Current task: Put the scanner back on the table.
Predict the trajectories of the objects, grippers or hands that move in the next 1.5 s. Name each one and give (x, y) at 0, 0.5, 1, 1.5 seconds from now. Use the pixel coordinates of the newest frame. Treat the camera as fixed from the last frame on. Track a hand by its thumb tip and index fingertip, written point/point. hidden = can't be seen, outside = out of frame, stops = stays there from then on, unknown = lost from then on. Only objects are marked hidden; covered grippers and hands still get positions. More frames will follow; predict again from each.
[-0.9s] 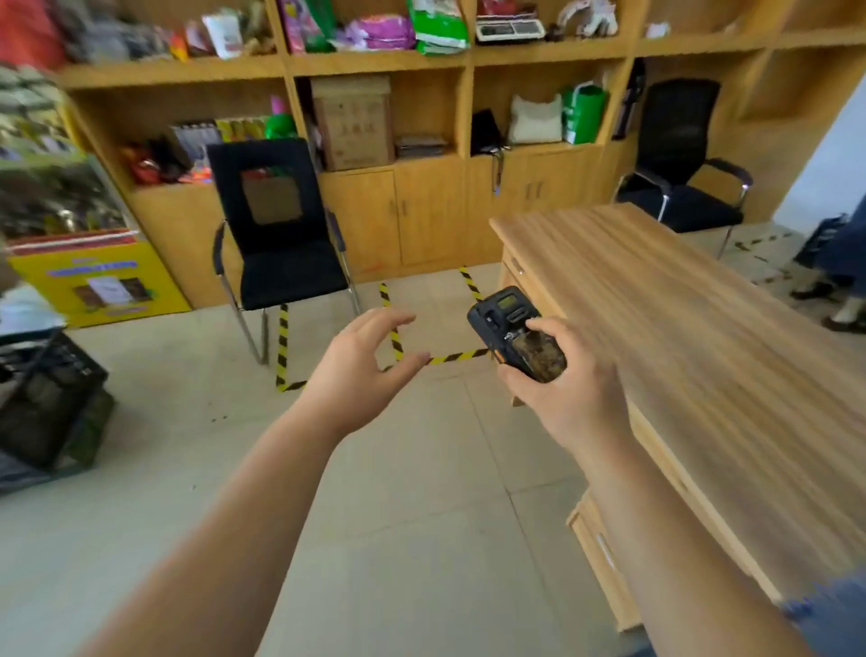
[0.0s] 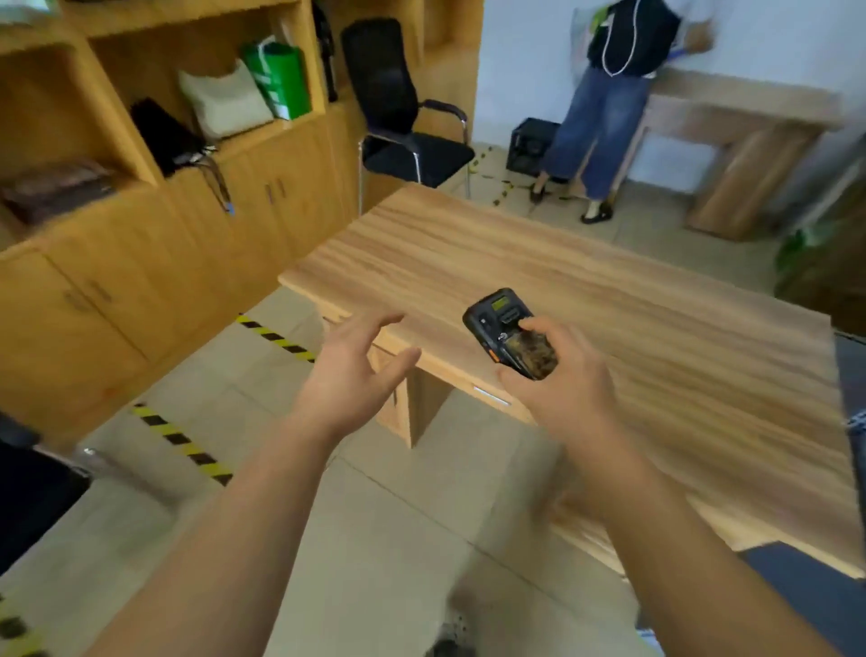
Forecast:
black handheld scanner: (510, 335) (515, 286) (501, 312) (504, 325)
left hand: (415, 346)/(404, 310) (450, 274)/(447, 257) (454, 290)/(459, 280) (463, 305)/(466, 294)
right hand: (500, 367)/(519, 321) (501, 301)/(525, 280) (486, 318)/(510, 313) (488, 339)/(520, 324)

